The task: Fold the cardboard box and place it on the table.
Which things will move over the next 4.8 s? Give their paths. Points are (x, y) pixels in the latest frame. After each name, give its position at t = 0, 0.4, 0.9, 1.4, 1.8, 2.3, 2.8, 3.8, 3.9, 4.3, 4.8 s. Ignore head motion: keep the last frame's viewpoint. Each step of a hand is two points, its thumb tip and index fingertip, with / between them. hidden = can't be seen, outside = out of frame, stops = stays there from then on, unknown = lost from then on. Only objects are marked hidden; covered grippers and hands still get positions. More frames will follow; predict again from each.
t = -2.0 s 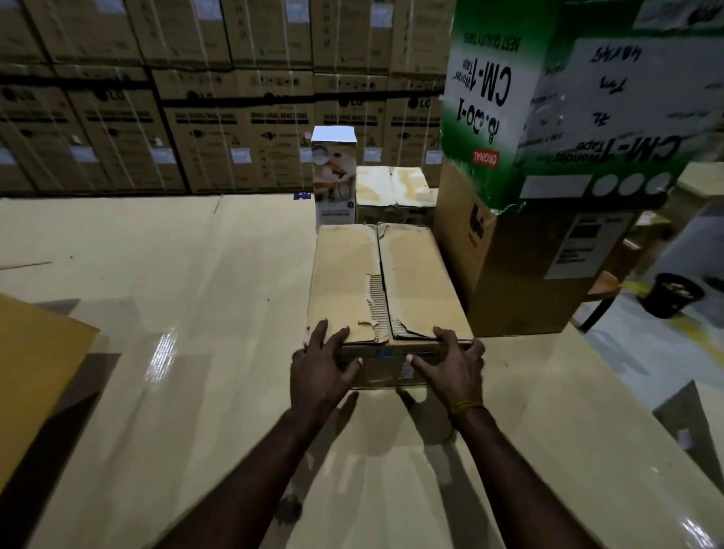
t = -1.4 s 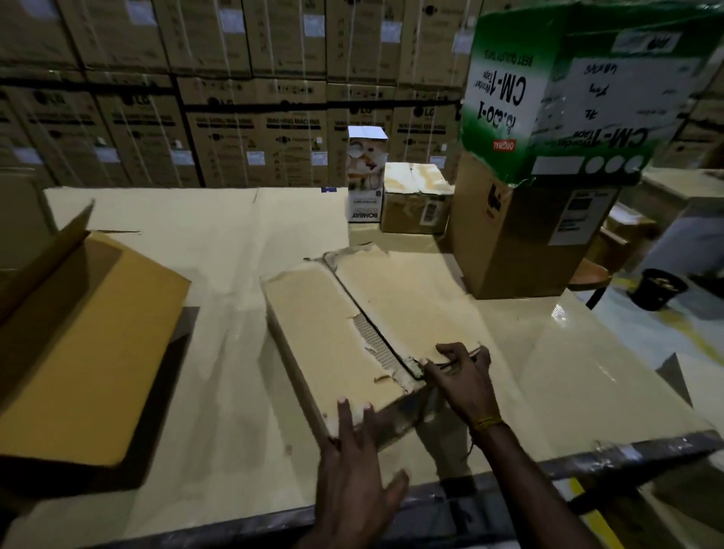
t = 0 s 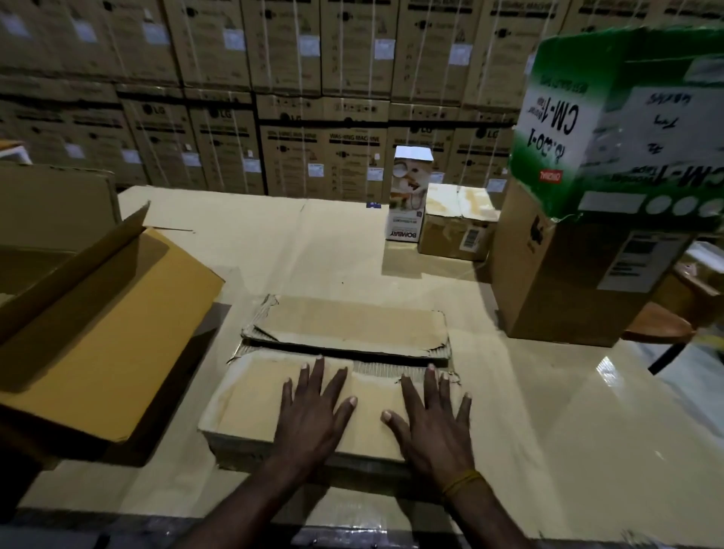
shallow brown cardboard box: (339, 385) (338, 378) (343, 347) (340, 361) (340, 357) (333, 378) (311, 429) (330, 407) (330, 407) (339, 393) (337, 388)
left hand: (352, 395)/(340, 359) (332, 346)/(320, 316) (319, 308)/(311, 281) (323, 313)/(314, 292) (323, 308)/(316, 294) (314, 382)/(318, 331) (256, 463)/(275, 437) (309, 507)/(320, 438) (313, 482)/(321, 436) (349, 407)/(357, 371) (414, 374)/(411, 317)
right hand: (390, 407)/(406, 366) (381, 358)/(401, 316) (383, 324)/(401, 289) (380, 329)/(399, 298) (361, 337)/(384, 307) (357, 399)/(365, 336) (363, 492)/(354, 461) (313, 544)/(343, 480) (322, 510)/(340, 465) (355, 434)/(361, 414) (404, 428)/(419, 378)

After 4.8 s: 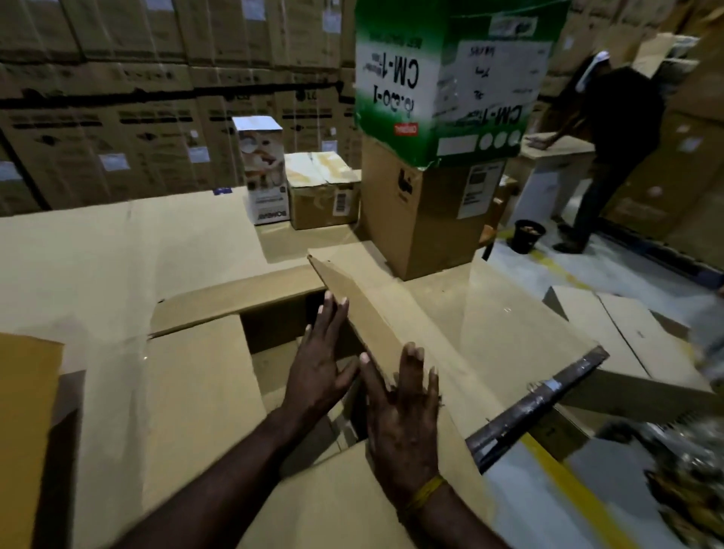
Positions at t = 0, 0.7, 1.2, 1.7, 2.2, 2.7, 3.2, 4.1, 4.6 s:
shallow brown cardboard box: (300, 402) (310, 386) (319, 381) (328, 388) (316, 394) (300, 395) (304, 410) (324, 424) (352, 535)
left hand: (371, 349)/(345, 297) (410, 357)/(417, 345) (364, 380)/(359, 347) (278, 470)/(248, 434) (230, 505)/(169, 474) (230, 502)/(176, 481) (268, 532)/(227, 502) (294, 537)/(242, 516) outside
right hand: (378, 402)/(378, 351) (414, 386)/(434, 348) (368, 393)/(372, 348) (265, 414)/(237, 371) (170, 456)/(112, 403) (199, 475)/(124, 478) (355, 429)/(354, 378) (403, 466)/(409, 417) outside/(491, 516)

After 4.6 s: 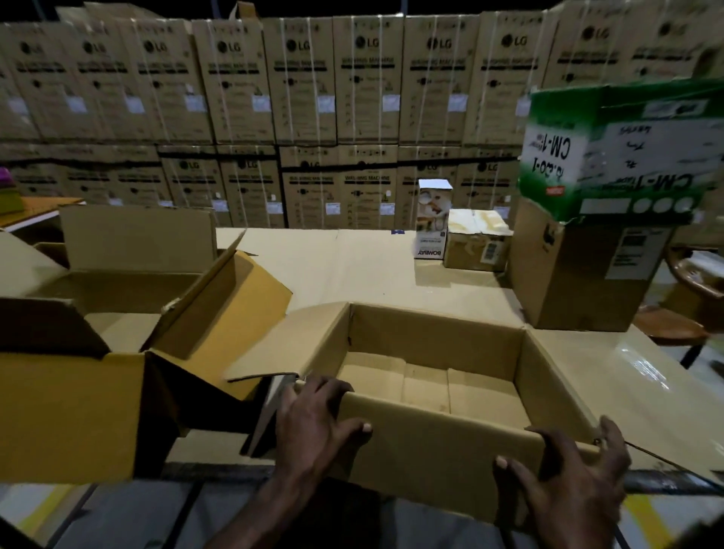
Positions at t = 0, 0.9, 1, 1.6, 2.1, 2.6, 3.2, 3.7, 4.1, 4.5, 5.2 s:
shallow brown cardboard box: (424, 396) (99, 241) (65, 226) (1, 209) outside (8, 256) (9, 266) (9, 284) outside outside outside
left hand: (370, 421)/(350, 387) (0, 256)/outside outside outside outside outside outside outside outside outside outside/(26, 260)
right hand: (496, 471)/(525, 442) (208, 293)/(249, 252) (162, 268)/(201, 230) (75, 224)/(105, 193) (26, 233)/(49, 205) (47, 274)/(81, 251) (54, 256)/(96, 255) (31, 286)/(80, 297) outside outside outside/(28, 266)

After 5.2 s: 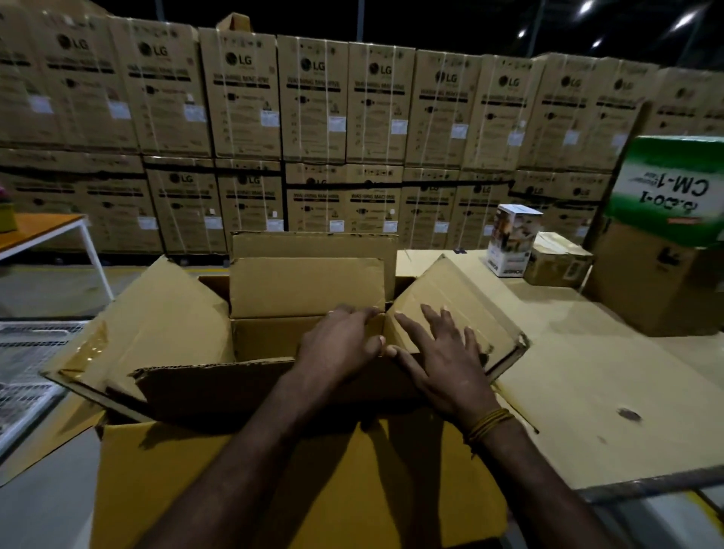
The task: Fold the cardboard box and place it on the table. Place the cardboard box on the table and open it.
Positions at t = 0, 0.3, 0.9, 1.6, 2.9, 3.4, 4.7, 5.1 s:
shallow brown cardboard box: (303, 331) (302, 309) stops
green and white CM-1 tape carton: (670, 190) (670, 190) (670, 190) (670, 190) outside outside (620, 280) (612, 282)
left hand: (388, 337)/(382, 303) (498, 342)/(487, 298) (716, 391)/(707, 340) outside (713, 260)/outside (700, 211)/(719, 188) (617, 294)/(616, 263) (611, 308)/(601, 277)
right hand: (397, 347)/(402, 310) (509, 353)/(507, 312) outside outside outside outside (654, 277)/(675, 250) (642, 301)/(676, 271)

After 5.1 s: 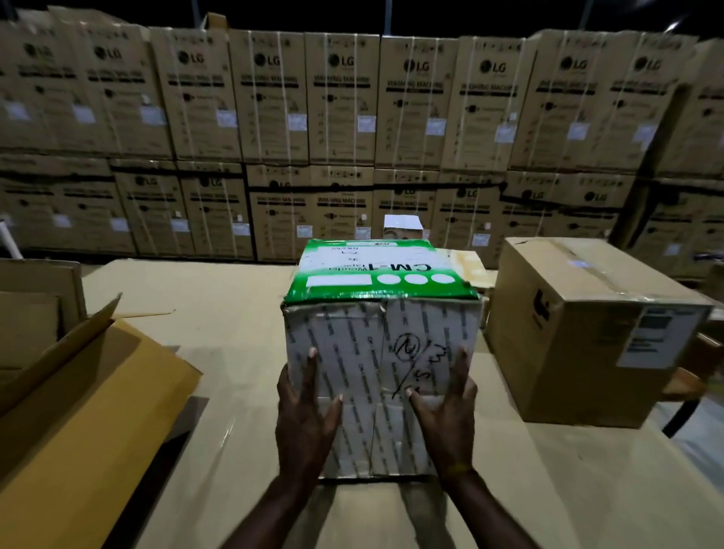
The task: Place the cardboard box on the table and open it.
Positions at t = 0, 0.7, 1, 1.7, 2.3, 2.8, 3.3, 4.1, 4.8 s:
green and white CM-1 tape carton: (380, 351) (387, 380) (383, 383) (391, 399) (385, 404) (387, 383) (382, 386) (354, 414) (317, 461)
left hand: (343, 398)/(310, 349) (353, 339)/(337, 310) (342, 345)/(324, 318) (374, 392)/(348, 366) (409, 344)/(394, 290) (444, 327)/(446, 275) (435, 333)/(437, 313) (372, 340)/(378, 334) (241, 351)/(259, 366)
right hand: (407, 390)/(463, 345) (410, 339)/(428, 312) (375, 370)/(397, 340) (429, 393)/(414, 355) (455, 361)/(444, 334) (445, 362)/(472, 300) (448, 364)/(468, 324) (371, 383)/(402, 338) (381, 458)/(346, 449)

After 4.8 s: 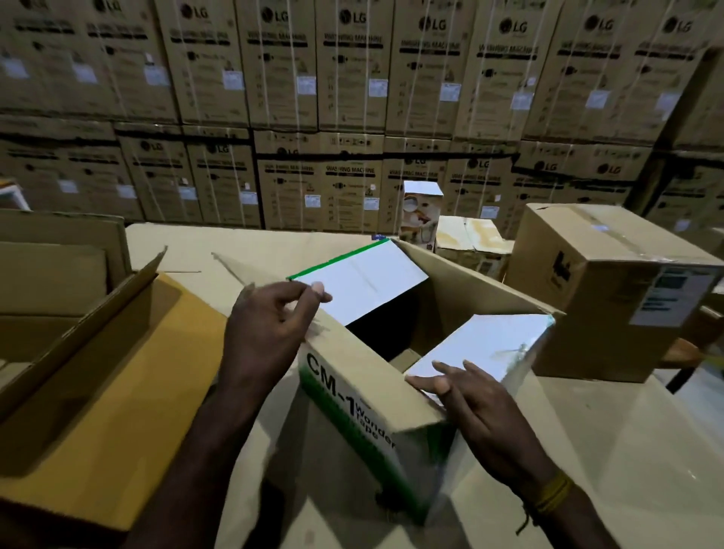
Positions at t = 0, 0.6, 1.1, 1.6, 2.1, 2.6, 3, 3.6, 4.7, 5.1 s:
green and white CM-1 tape carton: (405, 362) (434, 351) (430, 351) (407, 340) (401, 321) (377, 303) (376, 325) (404, 356) (514, 372) (507, 376)
left hand: (316, 285)/(329, 299) (461, 403)/(412, 353) (366, 353)/(356, 316) (349, 320)/(360, 278) (351, 286)/(360, 252) (348, 265)/(356, 219) (343, 287)/(331, 245) (357, 302)/(344, 270) (548, 348)/(530, 348) (541, 438)/(480, 390)
right hand: (441, 376)/(403, 373) (455, 408)/(434, 381) (399, 364)/(391, 336) (396, 321)/(375, 276) (395, 271)/(376, 253) (365, 233)/(361, 192) (359, 272)/(355, 238) (382, 323)/(372, 300) (559, 338)/(555, 318) (609, 476)/(557, 414)

